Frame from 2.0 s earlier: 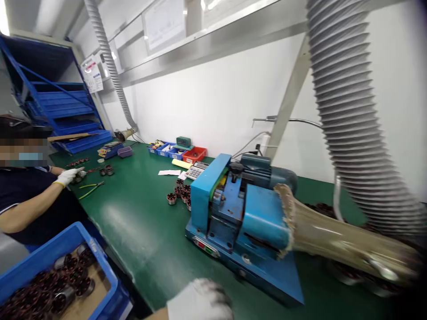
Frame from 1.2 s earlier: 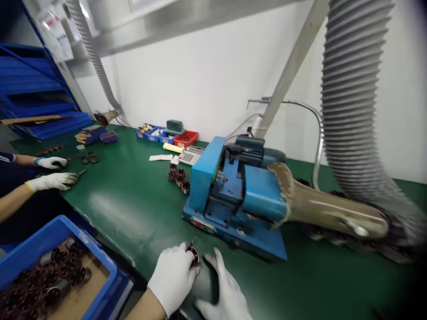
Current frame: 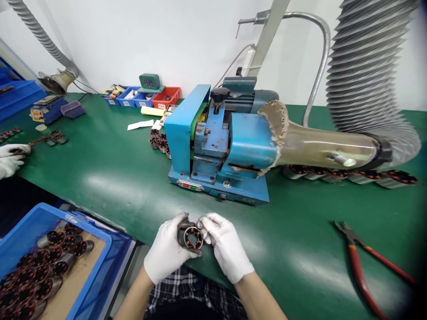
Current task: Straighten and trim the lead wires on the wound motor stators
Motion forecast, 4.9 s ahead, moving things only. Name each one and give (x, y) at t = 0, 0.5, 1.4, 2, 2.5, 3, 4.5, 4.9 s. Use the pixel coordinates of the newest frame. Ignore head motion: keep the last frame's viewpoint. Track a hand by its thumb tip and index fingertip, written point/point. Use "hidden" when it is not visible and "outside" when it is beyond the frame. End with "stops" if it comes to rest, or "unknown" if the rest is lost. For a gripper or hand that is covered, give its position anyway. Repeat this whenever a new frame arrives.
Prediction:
copper-wound motor stator: (193, 237) (192, 237) (200, 238) (206, 238) (204, 239) (199, 244) (204, 244) (188, 233)
left hand: (196, 254)/(187, 215) (195, 246)/(192, 215) (240, 300)/(233, 235) (206, 243)/(212, 242) (204, 246)/(210, 237) (208, 256)/(208, 239) (194, 244)/(212, 235) (194, 247)/(194, 224)
right hand: (199, 216)/(200, 224) (200, 252)/(191, 237) unknown

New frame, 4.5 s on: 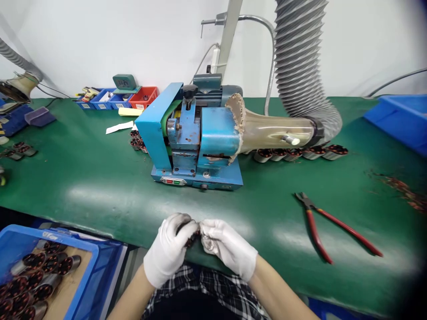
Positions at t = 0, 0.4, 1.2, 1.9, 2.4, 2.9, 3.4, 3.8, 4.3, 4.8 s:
copper-wound motor stator: (189, 233) (175, 226) (192, 226) (191, 227) (191, 228) (190, 232) (189, 237) (189, 239) (189, 239) (188, 243)
left hand: (181, 235)/(196, 223) (183, 238)/(180, 216) (193, 238)/(188, 202) (197, 242)/(193, 215) (201, 244)/(191, 221) (198, 245)/(190, 226) (198, 259)/(194, 225) (193, 261)/(198, 252) (188, 247)/(186, 230) (191, 247)/(191, 224)
right hand: (198, 226)/(205, 238) (240, 214)/(230, 220) (192, 236)/(191, 221) (192, 213)/(194, 225) (201, 219)/(201, 211) (201, 214)/(201, 216) (202, 239)/(194, 231) (205, 233)/(212, 249) stops

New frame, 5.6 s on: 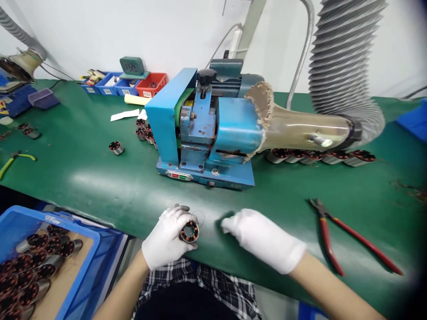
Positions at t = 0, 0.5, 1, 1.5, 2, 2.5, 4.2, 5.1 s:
copper-wound motor stator: (189, 231) (189, 228) (189, 232) (188, 232) (198, 243) (200, 244) (186, 227) (200, 231)
left hand: (194, 246)/(197, 224) (198, 246)/(197, 219) (195, 252)/(198, 224) (195, 256)/(195, 222) (196, 247)/(206, 233) (198, 251)/(201, 224) (227, 278)/(219, 232) (197, 237)/(210, 231)
right hand: (237, 226)/(235, 237) (205, 222)/(200, 220) (212, 225)/(208, 233) (210, 234)/(198, 229) (215, 236)/(220, 254) (219, 241)/(225, 252) unknown

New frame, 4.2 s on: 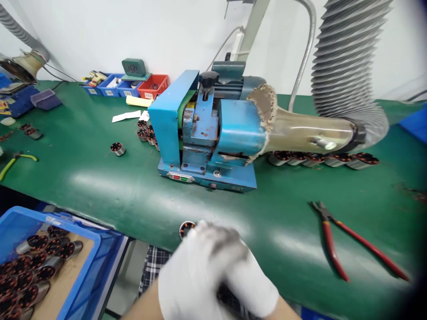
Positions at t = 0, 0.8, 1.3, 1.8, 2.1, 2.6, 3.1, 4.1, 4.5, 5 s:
copper-wound motor stator: (187, 230) (201, 234) (208, 238) (216, 252) (216, 252) (216, 252) (193, 229) (216, 247) (216, 248) (184, 232)
red-handled cutting pliers: hidden (339, 228) (280, 276) (240, 288) (239, 289) (239, 286) (241, 276) (234, 282) (231, 284) (244, 273)
left hand: (229, 283)/(221, 236) (199, 240)/(212, 234) (208, 241)/(212, 238) (215, 254)/(217, 250) (215, 254)/(217, 251) (217, 255)/(218, 254) (197, 291)/(199, 237) (209, 244)/(214, 246) (209, 244)/(214, 246) (188, 235)/(189, 217)

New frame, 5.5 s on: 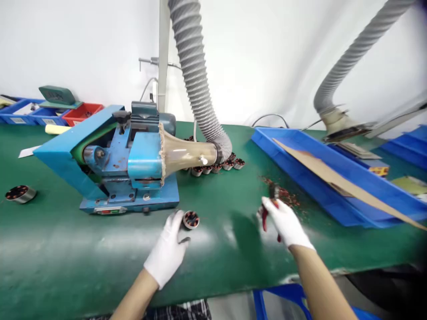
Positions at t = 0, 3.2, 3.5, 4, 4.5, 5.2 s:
copper-wound motor stator: (191, 220) hidden hidden hidden hidden (230, 165)
red-handled cutting pliers: (272, 206) hidden hidden hidden hidden (235, 206)
copper-wound motor stator: hidden hidden hidden (8, 242) (94, 260) (120, 261)
bunch of copper-wound stators: hidden (89, 168) (93, 175) (53, 221) (45, 222) (45, 222)
left hand: (179, 243)/(181, 218) (80, 162)/(79, 159) (89, 179)/(86, 173) (40, 228)/(43, 221) (91, 269)/(98, 262) (128, 273)/(118, 237)

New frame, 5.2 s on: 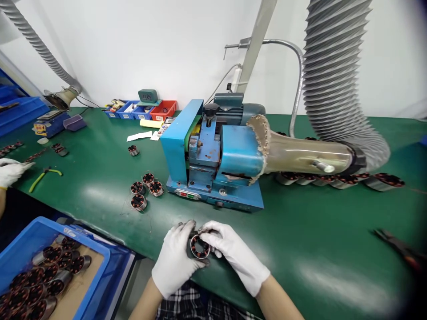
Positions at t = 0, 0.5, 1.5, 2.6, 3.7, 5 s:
copper-wound motor stator: (199, 245) (197, 244) (200, 250) (196, 244) (201, 250) (212, 254)
left hand: (201, 258)/(194, 222) (197, 248)/(197, 228) (204, 268)/(199, 227) (251, 315)/(247, 249) (204, 272)/(210, 234) (214, 277)/(220, 264)
right hand: (199, 233)/(200, 236) (196, 247)/(193, 257) (243, 222)/(239, 217) (214, 258)/(203, 244) (218, 253)/(210, 249) (225, 255)/(238, 280)

